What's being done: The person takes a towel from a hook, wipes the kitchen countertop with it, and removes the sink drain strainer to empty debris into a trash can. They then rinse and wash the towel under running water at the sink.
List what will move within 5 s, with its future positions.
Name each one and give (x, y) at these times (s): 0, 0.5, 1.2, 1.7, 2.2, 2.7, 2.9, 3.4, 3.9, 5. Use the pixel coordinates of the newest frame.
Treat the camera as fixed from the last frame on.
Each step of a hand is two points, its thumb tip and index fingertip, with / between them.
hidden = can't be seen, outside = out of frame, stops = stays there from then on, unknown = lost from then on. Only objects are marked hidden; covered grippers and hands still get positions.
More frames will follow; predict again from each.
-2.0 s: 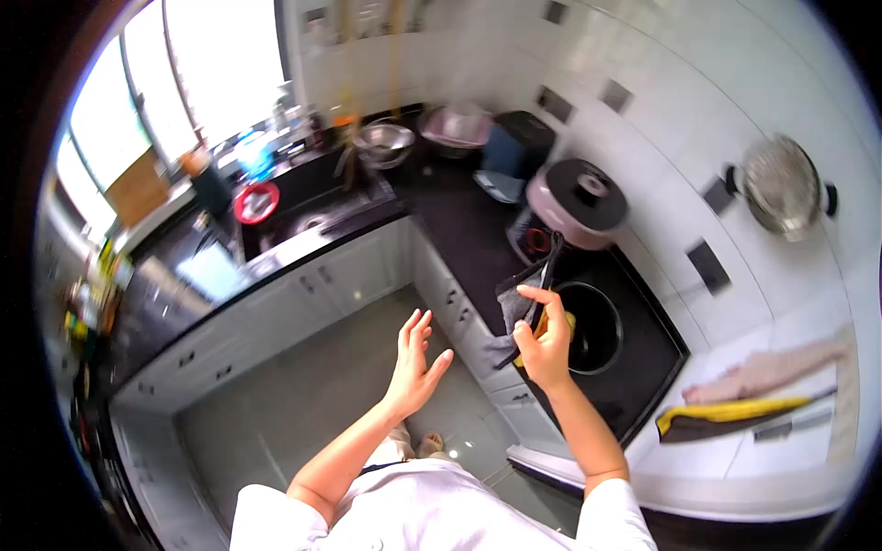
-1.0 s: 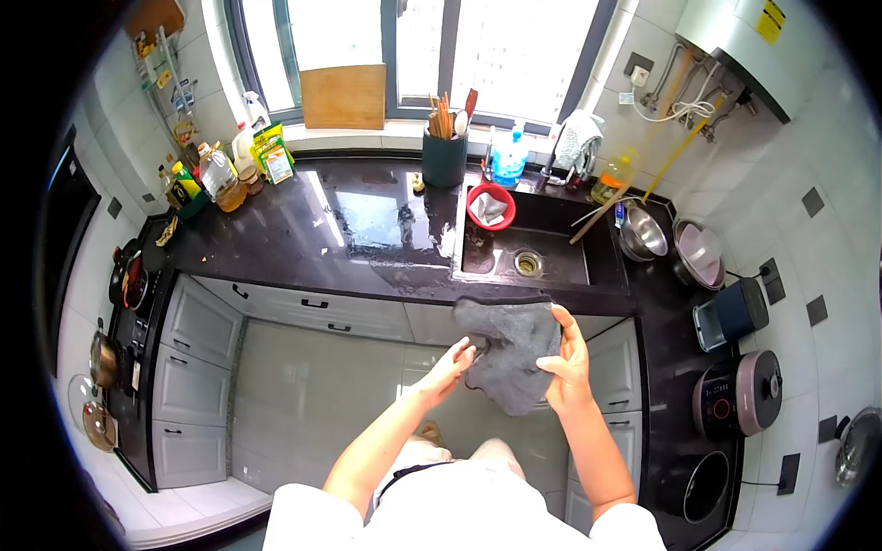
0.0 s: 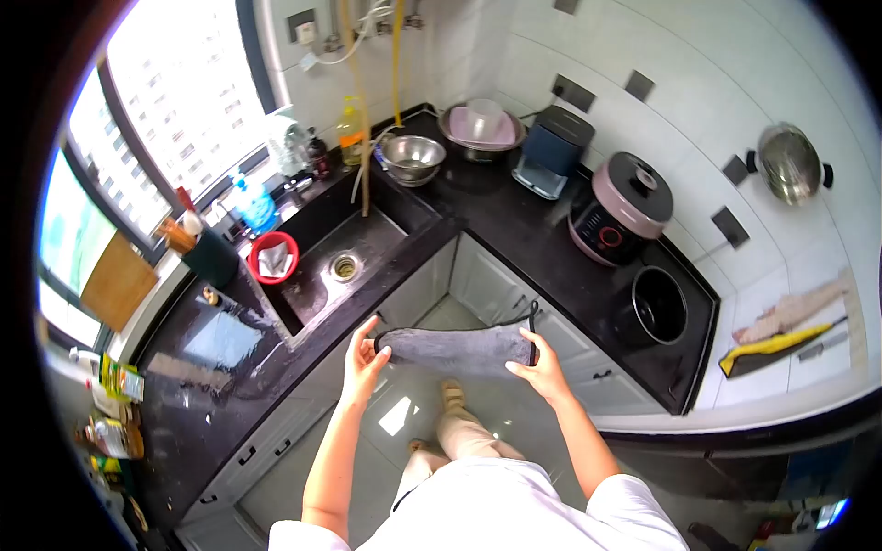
gray and yellow cloth with hanging loop: (458, 350) (598, 358) (703, 370) (775, 363) (790, 378) (790, 378) (790, 378) (790, 378) (790, 378) hidden
beige-pink towel: (792, 311) (792, 311) (792, 311) (792, 311) (792, 311) (807, 292) (818, 275) (707, 185) (402, 228) (352, 237)
left hand: (390, 351)/(374, 319) (608, 341)/(603, 318) (790, 323)/(786, 324) (854, 343)/(852, 341) (835, 355)/(839, 346) (742, 299)/(742, 296) (719, 299)/(719, 297) (675, 280)/(667, 267) (394, 274)/(383, 264) (330, 199)/(336, 210)
right hand: (510, 361)/(518, 333) (647, 355)/(653, 331) (777, 347)/(781, 338) (820, 361)/(834, 357) (808, 362)/(819, 364) (817, 282)/(826, 285) (841, 257)/(851, 257) (765, 188)/(764, 166) (446, 198)/(433, 173) (320, 191)/(323, 186)

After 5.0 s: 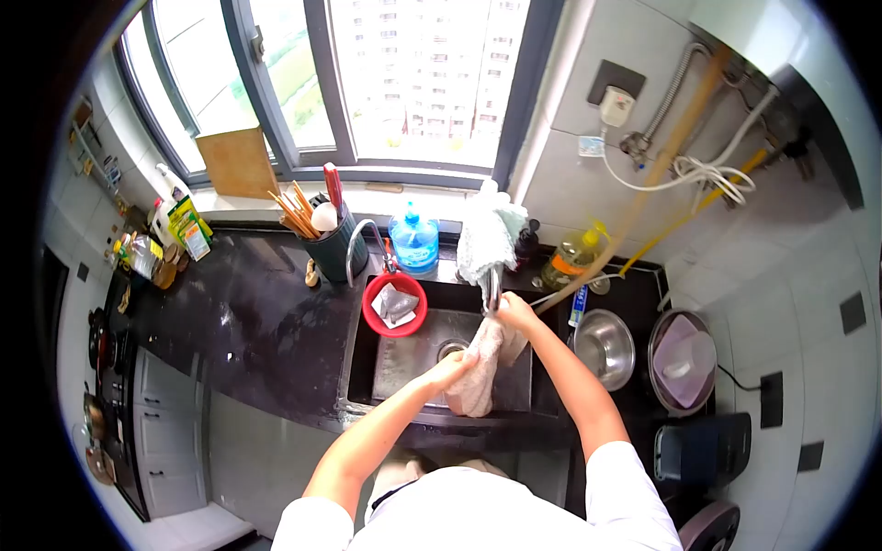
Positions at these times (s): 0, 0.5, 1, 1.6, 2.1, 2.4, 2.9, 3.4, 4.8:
beige-pink towel: (480, 365) (484, 333) (472, 347) (454, 339) (424, 344) (476, 339) (469, 337) (469, 338) (478, 343)
left hand: (481, 359)/(481, 360) (477, 321)/(486, 319) (463, 332)/(477, 331) (445, 337)/(465, 336) (478, 335)/(465, 316) (460, 340)/(433, 331) (456, 323)/(468, 321) (437, 325)/(463, 336) (455, 312)/(481, 321)
right hand: (486, 310)/(496, 297) (494, 272)/(497, 267) (479, 327)/(463, 330) (468, 328)/(463, 313) (486, 326)/(470, 327) (495, 325)/(474, 320) (494, 335)/(485, 332) (489, 318)/(488, 313) (494, 323)/(495, 318)

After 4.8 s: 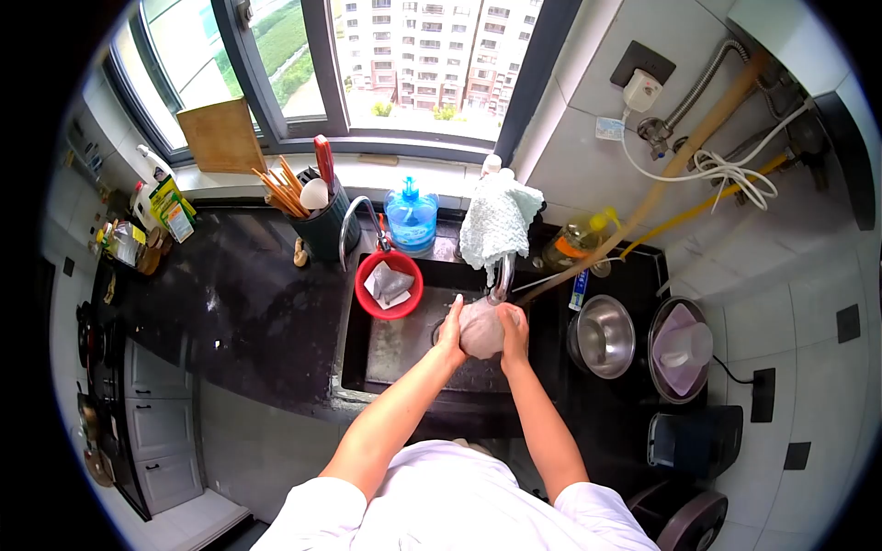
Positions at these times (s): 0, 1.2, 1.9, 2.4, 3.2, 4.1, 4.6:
beige-pink towel: (480, 329) (490, 326) (471, 333) (439, 335) (460, 354) (477, 360) (436, 346)
left hand: (456, 296)/(482, 305) (494, 308)/(485, 308) (473, 319)/(460, 315) (436, 324)/(421, 319) (460, 324)/(455, 327) (488, 343)/(474, 322) (445, 349)/(428, 334)
right hand: (498, 310)/(498, 304) (491, 310)/(476, 306) (507, 250)/(499, 250) (480, 323)/(481, 321) (482, 340)/(478, 342) (484, 334)/(471, 335) (451, 349)/(456, 340)

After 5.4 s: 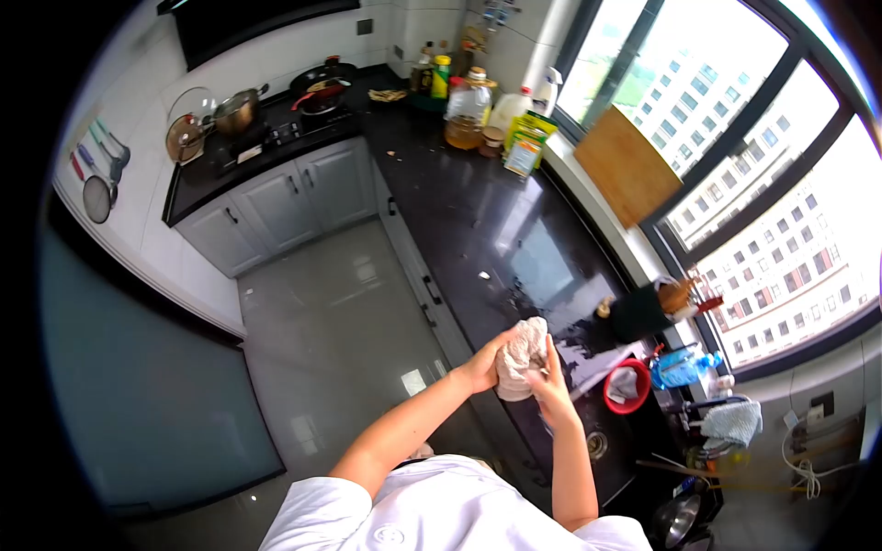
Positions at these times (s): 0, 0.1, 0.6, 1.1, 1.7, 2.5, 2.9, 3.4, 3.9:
beige-pink towel: (521, 358) (475, 328) (348, 201) (338, 130) (338, 104) (319, 133) (257, 144) (192, 138) (201, 155)
left hand: (514, 330)/(536, 337) (458, 293)/(491, 304) (327, 187)/(352, 179) (335, 120)/(350, 123) (337, 101)/(339, 108) (304, 134)/(298, 147) (258, 130)/(263, 142) (193, 142)/(187, 138) (214, 151)/(212, 144)
right hand: (529, 373)/(545, 336) (468, 348)/(500, 306) (351, 228)/(360, 210) (336, 133)/(350, 127) (352, 87)/(362, 85) (324, 119)/(326, 127) (258, 148)/(266, 140) (221, 151)/(224, 148) (234, 160)/(236, 159)

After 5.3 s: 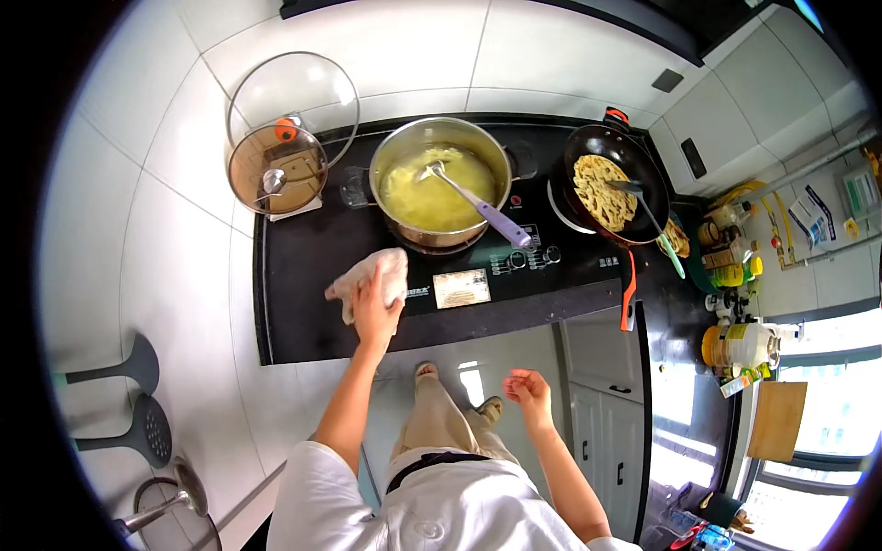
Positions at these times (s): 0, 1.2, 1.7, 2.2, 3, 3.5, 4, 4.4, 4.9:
beige-pink towel: (372, 282) (526, 308) (639, 291) (642, 271) (668, 268) (666, 287) (684, 345) (718, 342) (696, 393)
left hand: (398, 300)/(382, 265) (549, 332)/(543, 299) (648, 303)/(659, 280) (639, 282)/(651, 258) (662, 278)/(672, 256) (663, 294)/(675, 277) (682, 354)/(698, 340) (712, 341)/(722, 332) (693, 399)/(704, 392)
right hand: (517, 381)/(512, 373) (575, 392)/(571, 385) (664, 395)/(662, 388) (665, 388)/(662, 380) (680, 385)/(679, 378) (678, 389)/(676, 383) (685, 407)/(684, 402) (685, 426)/(685, 421) (681, 435)/(679, 430)

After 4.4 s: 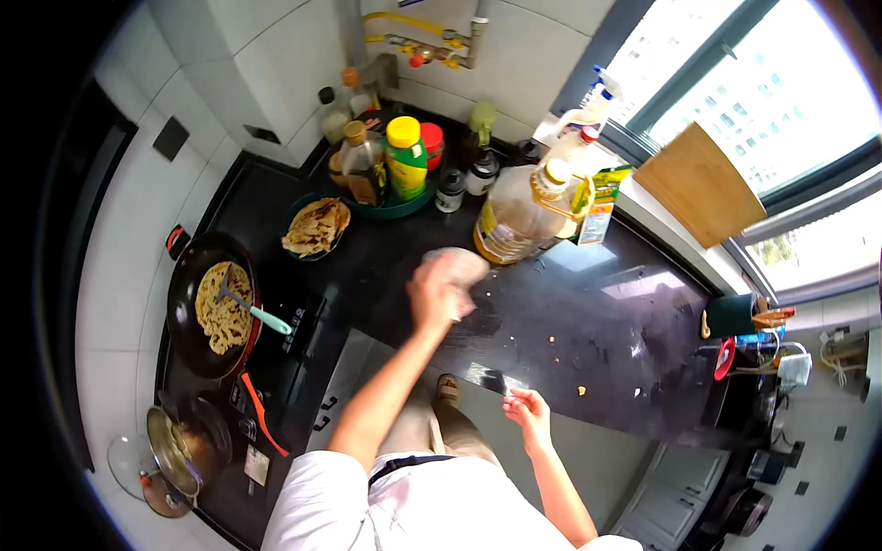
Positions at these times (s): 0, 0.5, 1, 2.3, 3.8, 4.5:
beige-pink towel: (455, 275) (526, 315) (449, 284) (486, 286) (554, 376) (568, 354)
left hand: (444, 286)/(448, 259) (530, 323)/(538, 301) (450, 295)/(449, 267) (484, 303)/(487, 273) (560, 393)/(552, 370) (563, 350)/(556, 328)
right hand: (515, 401)/(513, 392) (521, 412)/(519, 403) (526, 409)/(523, 401) (548, 407)/(545, 397) (617, 426)/(616, 418) (659, 436)/(656, 430)

